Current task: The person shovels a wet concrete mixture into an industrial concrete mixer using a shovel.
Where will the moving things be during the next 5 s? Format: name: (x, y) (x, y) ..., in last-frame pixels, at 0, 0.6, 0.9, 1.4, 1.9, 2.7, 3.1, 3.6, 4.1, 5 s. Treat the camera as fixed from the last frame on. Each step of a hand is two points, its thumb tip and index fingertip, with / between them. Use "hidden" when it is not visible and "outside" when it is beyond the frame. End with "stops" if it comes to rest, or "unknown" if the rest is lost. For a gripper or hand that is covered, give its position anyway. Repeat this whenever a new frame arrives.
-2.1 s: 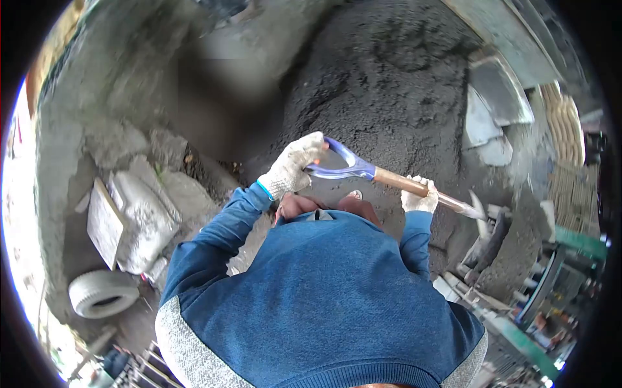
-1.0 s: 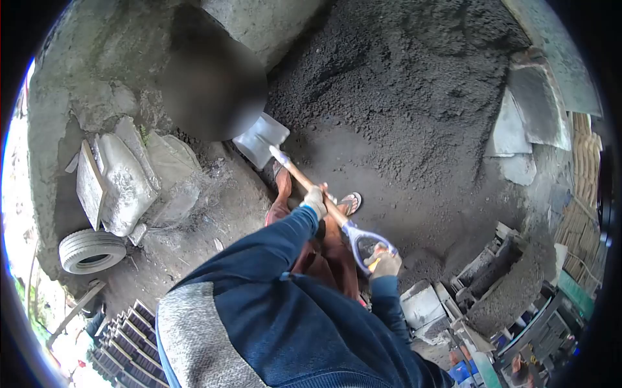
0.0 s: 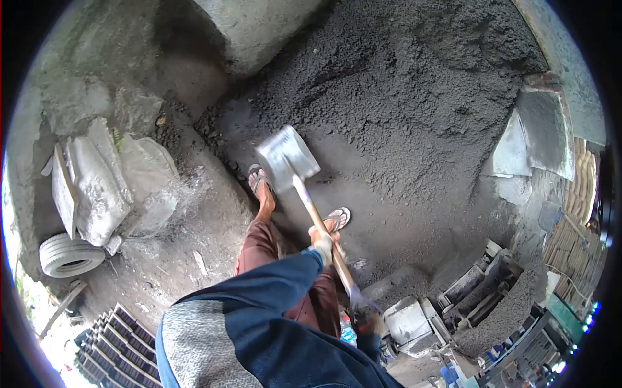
shovel with wooden shaft and blue D-handle: (315, 217) (299, 194) (296, 207) (361, 284) (464, 387) (453, 288) (348, 284) (303, 275) (391, 283) (454, 327)
left hand: (337, 234)/(335, 238) (306, 183)/(304, 186) (312, 214)/(306, 214) (378, 263)/(373, 266) outside/(481, 387) (482, 307)/(478, 305) (434, 296)/(427, 291) (404, 299)/(397, 292) (417, 328)/(411, 323) (464, 356)/(465, 352)
right hand: (362, 315)/(368, 308) (332, 258)/(331, 257) (338, 291)/(339, 293) (331, 355)/(332, 351) outside (315, 310)/(311, 311) (286, 310)/(282, 305) (271, 269)/(265, 264) (247, 257)/(244, 251) (309, 339)/(310, 335)

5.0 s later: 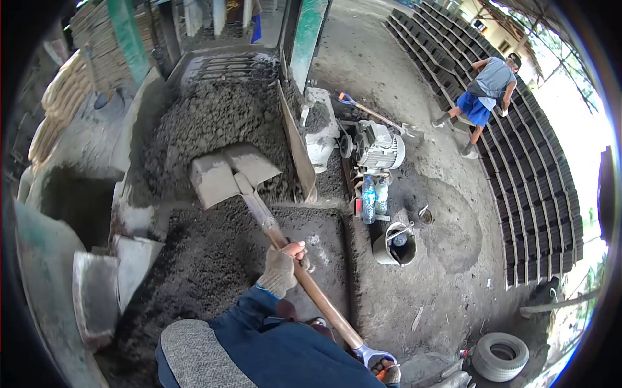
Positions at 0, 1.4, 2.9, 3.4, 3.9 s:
shovel with wooden shaft and blue D-handle: (288, 256) (319, 341) (307, 249) (395, 342) (276, 216)
left hand: (301, 242)/(297, 250) (335, 341)/(328, 346) (277, 163)/(285, 184) (331, 247)/(340, 259) (240, 129)/(249, 144)
right hand: (386, 359)/(383, 362) outside (400, 363)/(395, 353) outside/(524, 386) outside/(426, 365)

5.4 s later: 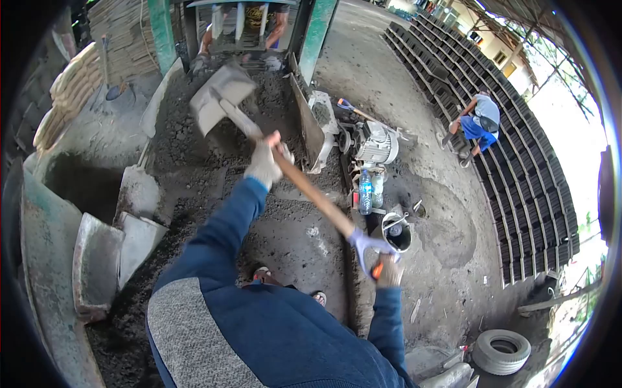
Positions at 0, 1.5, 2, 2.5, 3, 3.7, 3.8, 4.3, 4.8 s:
shovel with wooden shaft and blue D-handle: (292, 172) (300, 325) (302, 377) outside outside outside outside outside (208, 350)
left hand: (278, 136)/(275, 145) (252, 329)/(261, 331) (277, 387)/(283, 385) outside outside outside outside outside outside
right hand: (386, 256)/(385, 255) (371, 280)/(373, 280) (311, 336)/(312, 334) (267, 370)/(279, 371) (242, 358)/(241, 354) outside outside outside/(234, 387) (177, 290)/(180, 298)

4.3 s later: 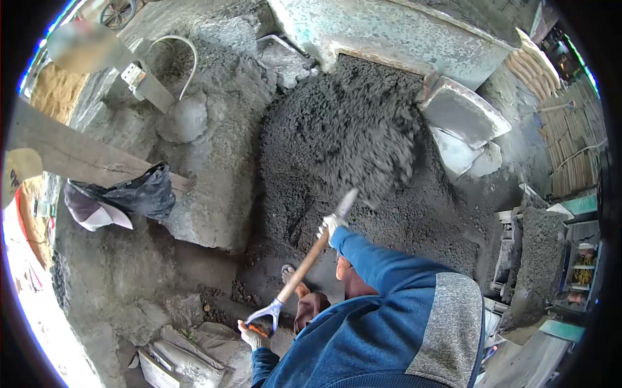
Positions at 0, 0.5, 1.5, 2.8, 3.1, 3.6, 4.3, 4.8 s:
shovel with wooden shaft and blue D-handle: (309, 258) (435, 242) (274, 298) (512, 226) (529, 269) (449, 309) (395, 332) (433, 346)
left hand: (237, 320)/(248, 327) (325, 237)/(333, 250) (225, 333)/(236, 337) (441, 218)/(438, 212) (478, 295)/(487, 283) (345, 322)/(346, 311) (310, 332)/(303, 318) (442, 320)/(434, 327)
right hand: (326, 215)/(327, 219) (474, 224)/(469, 225) (268, 292)/(268, 295) (533, 217)/(531, 219) (544, 257)/(542, 258) (469, 298)/(471, 293) (408, 318)/(407, 316) (447, 345)/(443, 343)

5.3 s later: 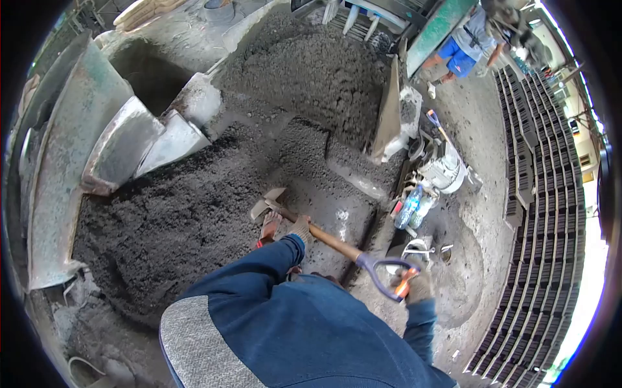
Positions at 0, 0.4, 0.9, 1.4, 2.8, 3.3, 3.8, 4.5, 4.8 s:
shovel with wooden shaft and blue D-handle: (326, 238) (285, 146) (313, 173) (302, 155) (298, 329) (312, 247) (314, 189) (293, 253) (288, 287)
left hand: (308, 212)/(307, 214) (282, 133)/(283, 137) (320, 169)/(319, 172) (300, 126)/(298, 127) (301, 341)/(298, 342) (311, 257)/(308, 263) (310, 196)/(303, 195) (297, 244)/(294, 245) (293, 281)/(290, 283)
right hand: (404, 271)/(407, 260) (318, 176)/(318, 178) (344, 211)/(344, 212) (322, 151)/(320, 152) outside (312, 290)/(315, 290) (308, 221)/(309, 224) (288, 301)/(289, 301) (288, 344)/(290, 345)

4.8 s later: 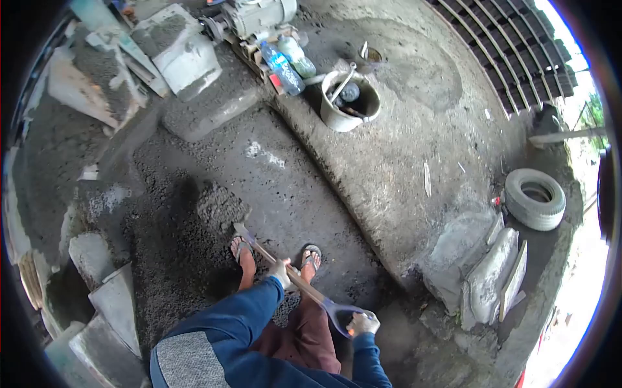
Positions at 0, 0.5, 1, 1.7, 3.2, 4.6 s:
shovel with wooden shaft and blue D-handle: (289, 274) (276, 303) (50, 321) (126, 281) (104, 284) (168, 372)
left hand: (287, 259)/(288, 264) (300, 310)/(300, 309) (16, 222)/(28, 232) (85, 275)/(99, 267) (79, 234)/(83, 248) (202, 384)/(188, 364)
right hand: (356, 314)/(359, 312) (390, 333)/(395, 326) outside (335, 309)/(338, 293) (326, 374)/(327, 375) outside

